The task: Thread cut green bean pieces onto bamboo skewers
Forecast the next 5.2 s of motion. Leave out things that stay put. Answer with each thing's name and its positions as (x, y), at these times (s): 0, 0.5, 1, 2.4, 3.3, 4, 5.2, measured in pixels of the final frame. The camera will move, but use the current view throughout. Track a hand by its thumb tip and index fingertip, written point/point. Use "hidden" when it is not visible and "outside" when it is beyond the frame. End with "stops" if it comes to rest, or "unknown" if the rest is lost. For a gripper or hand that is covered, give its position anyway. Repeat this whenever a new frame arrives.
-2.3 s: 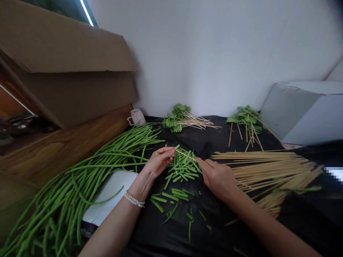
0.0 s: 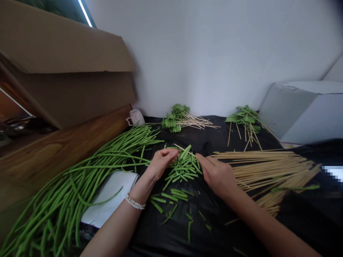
cut green bean piece: hidden hidden hidden (172, 144) (174, 145) (181, 152) hidden
left hand: (178, 152)/(179, 153) (172, 151)/(174, 150) (170, 148)/(172, 149) (172, 145)/(173, 142) (174, 148)/(172, 144) (181, 157)/(179, 155) (172, 147)/(174, 143)

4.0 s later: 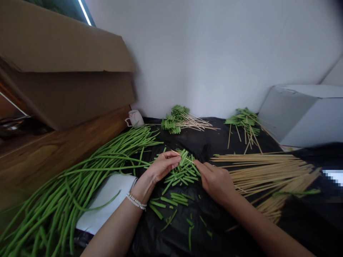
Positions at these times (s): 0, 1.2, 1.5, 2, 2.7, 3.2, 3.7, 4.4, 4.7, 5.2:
cut green bean piece: hidden (171, 146) (173, 147) (175, 148) (175, 147) (175, 148) (174, 147) (172, 149) (177, 153) (179, 154)
left hand: (182, 160)/(180, 158) (173, 150)/(174, 146) (175, 150)/(177, 147) (176, 150)/(178, 148) (175, 150)/(176, 148) (177, 153)/(175, 149) (175, 151)/(174, 147) (173, 152)/(171, 149) (177, 155)/(175, 153) (181, 156)/(179, 155)
right hand: (202, 171)/(194, 162) (206, 165)/(200, 160) (205, 167)/(199, 161) (205, 167)/(199, 160) (205, 167)/(199, 161) (205, 168)/(198, 161) (203, 168)/(197, 161) (207, 169)/(198, 163) (205, 170)/(197, 165) (203, 170)/(196, 166)

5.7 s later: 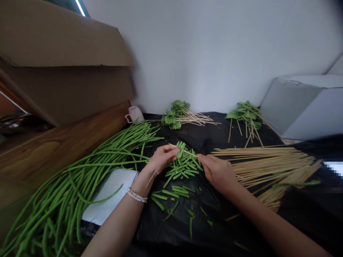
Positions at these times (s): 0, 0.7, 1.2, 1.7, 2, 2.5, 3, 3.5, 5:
bamboo skewer: (186, 151) (189, 148) (189, 148) (189, 149) (188, 150) (188, 150) (188, 151) (187, 151) (191, 146)
left hand: (180, 150)/(179, 150) (170, 161)/(175, 159) (174, 146)/(172, 143) (173, 145)/(172, 142) (172, 143)/(172, 142) (172, 144)/(171, 142) (173, 145)/(171, 144) (172, 146)/(171, 144) (174, 152)/(176, 151)

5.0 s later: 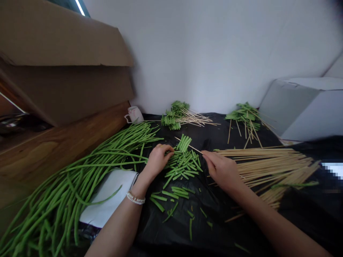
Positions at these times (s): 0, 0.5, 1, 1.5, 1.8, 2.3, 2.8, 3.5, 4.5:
bamboo skewer: (191, 147) (188, 150) (188, 151) (188, 152) (188, 153) (188, 153) (187, 154) (189, 149) (188, 150)
cut green bean piece: hidden (171, 141) (171, 141) (173, 143) (172, 144) (171, 143) (175, 148) hidden hidden
left hand: (174, 153)/(175, 152) (173, 146)/(172, 142) (172, 144)/(172, 142) (173, 146)/(172, 144) (174, 147)/(172, 144) (172, 147)/(170, 145) (175, 150)/(173, 148) (172, 158)/(172, 158) (171, 145)/(170, 142)

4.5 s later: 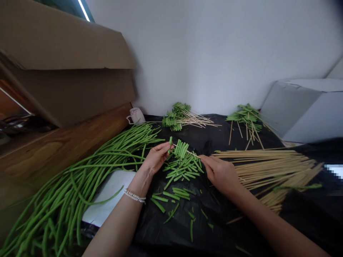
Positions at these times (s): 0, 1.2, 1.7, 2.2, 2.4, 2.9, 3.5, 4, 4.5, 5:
bamboo skewer: (189, 151) (188, 153) (188, 154) (188, 154) (196, 146) (193, 148) (189, 151) stops
left hand: (172, 146)/(171, 143) (172, 147)/(171, 145) (172, 148)/(171, 145) (176, 150)/(173, 148) (181, 157)/(178, 155) (181, 166)/(181, 165) (171, 145)/(171, 142) (172, 146)/(172, 143) (173, 147)/(173, 144) (174, 147)/(172, 146)
right hand: (205, 161)/(198, 159) (204, 163)/(198, 159) (204, 163)/(197, 160) (205, 163)/(198, 159) (210, 157)/(205, 153) (208, 158)/(203, 154) (205, 161)/(199, 157) (205, 162)/(199, 158) stops

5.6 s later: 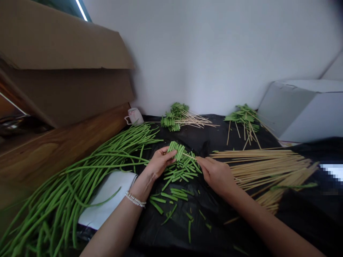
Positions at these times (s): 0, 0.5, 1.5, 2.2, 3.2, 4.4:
cut green bean piece: hidden hidden (161, 141) (163, 141) (167, 146) (171, 148)
left hand: (177, 152)/(175, 150) (175, 150)/(172, 145) (163, 143)/(163, 143) (164, 143)/(164, 142) (168, 146)/(167, 147) (173, 149)/(171, 149)

